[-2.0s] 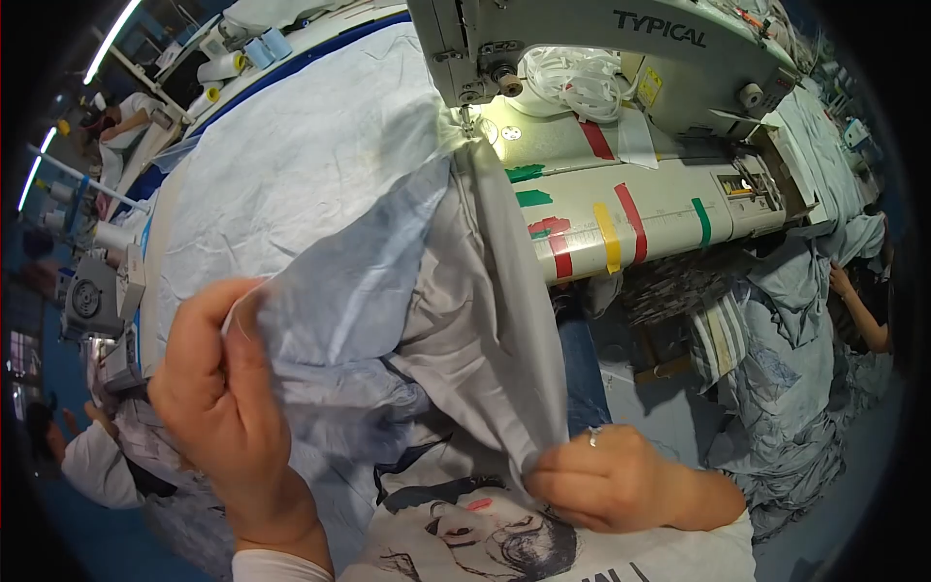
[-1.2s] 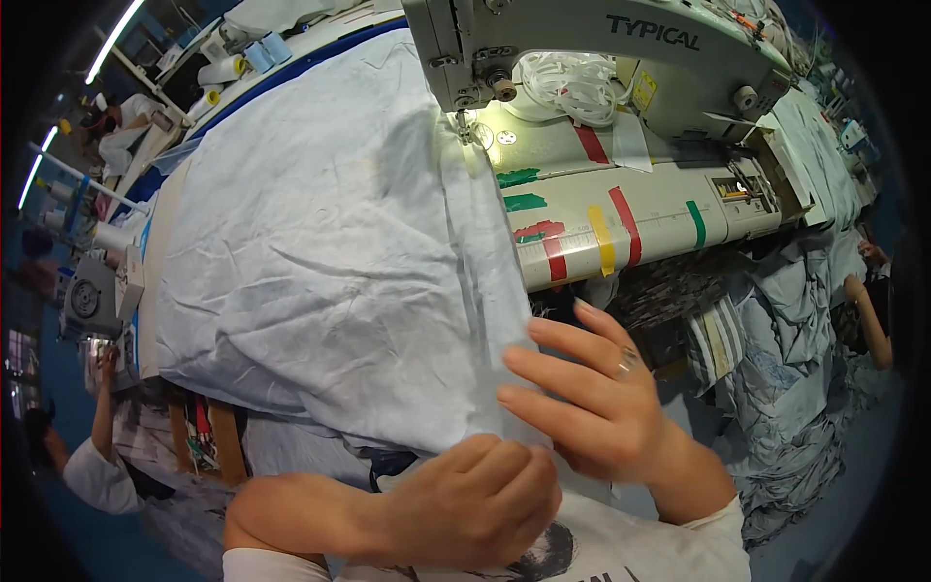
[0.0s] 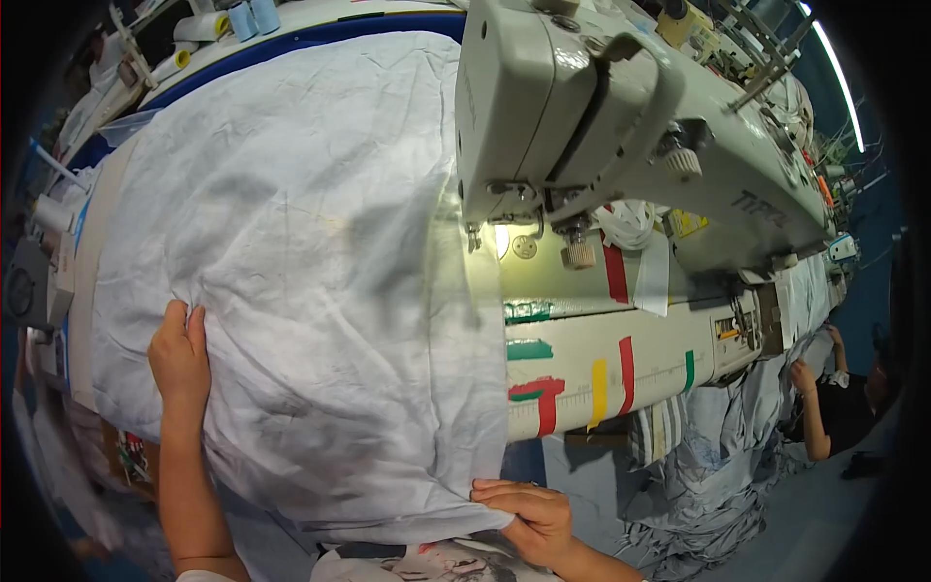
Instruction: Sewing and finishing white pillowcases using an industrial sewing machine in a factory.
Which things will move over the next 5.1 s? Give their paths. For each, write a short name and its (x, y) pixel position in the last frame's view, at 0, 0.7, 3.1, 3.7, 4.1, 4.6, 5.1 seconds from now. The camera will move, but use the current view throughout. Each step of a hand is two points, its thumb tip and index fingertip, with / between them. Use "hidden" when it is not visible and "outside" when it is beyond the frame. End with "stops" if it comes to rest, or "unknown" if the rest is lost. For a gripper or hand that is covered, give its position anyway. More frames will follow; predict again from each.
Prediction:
large pale blue and grey fabric cover: (320, 291) (330, 228) outside (249, 552) (308, 375) outside (270, 470)
left hand: (194, 307)/(183, 329) (247, 158)/(234, 169) (68, 506)/(56, 487) (165, 532)/(149, 530) unknown
right hand: (490, 514)/(484, 503) (497, 402)/(468, 362) unknown

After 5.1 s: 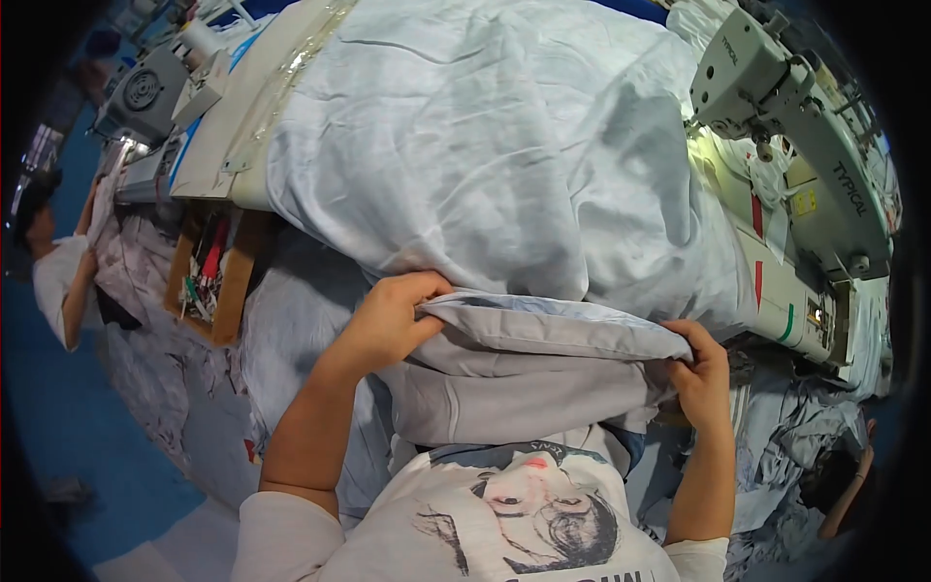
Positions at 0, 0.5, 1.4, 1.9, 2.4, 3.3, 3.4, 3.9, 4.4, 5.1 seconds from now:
large pale blue and grey fabric cover: (502, 233) (523, 223) (622, 146) (586, 107) (749, 84) (621, 124) (645, 146) (699, 165) (652, 178) (612, 185)
left hand: (437, 320)/(444, 299) (396, 270)/(397, 267) unknown
right hand: (668, 371)/(666, 330) (562, 352)/(567, 331) (707, 312)/(712, 309) (582, 183)/(614, 152) (828, 205)/(825, 204) (685, 236)/(689, 241) (691, 246)/(696, 251) (735, 161)/(723, 165) (752, 264)/(747, 269) (723, 287)/(728, 289)

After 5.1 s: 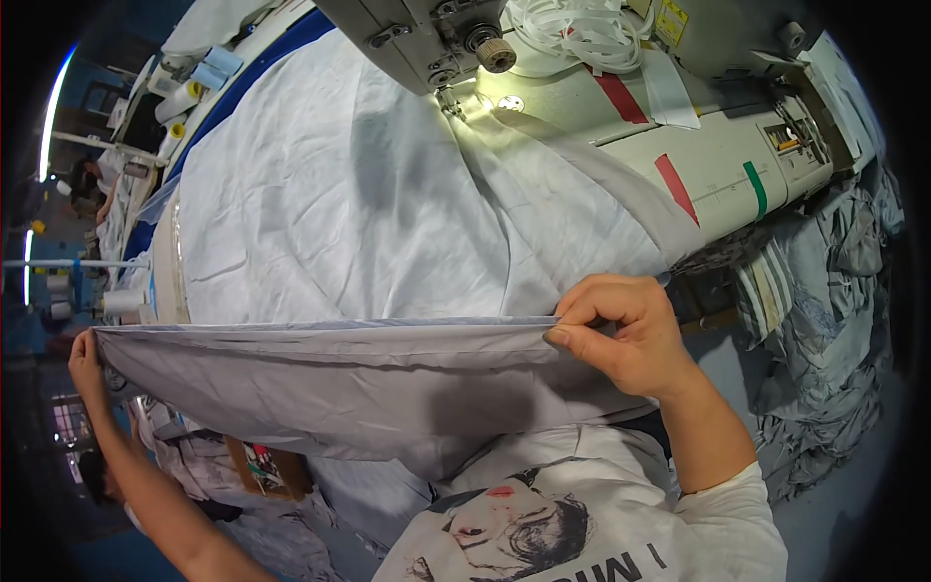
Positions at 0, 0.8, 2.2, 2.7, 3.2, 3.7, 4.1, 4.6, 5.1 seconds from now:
large pale blue and grey fabric cover: (393, 276) (509, 312) (373, 366) (410, 306) (416, 270) (454, 262) (510, 268) (512, 258) (458, 287)
left hand: (87, 329)/(95, 333) (333, 392)/(321, 367) unknown
right hand: (559, 339)/(569, 336) (589, 365)/(592, 358) (550, 512)/(564, 495) (630, 390)/(645, 388) (609, 332)/(615, 329) (614, 354)/(627, 350) (643, 360)/(653, 356) (653, 357)/(674, 355) (639, 409)/(656, 420)

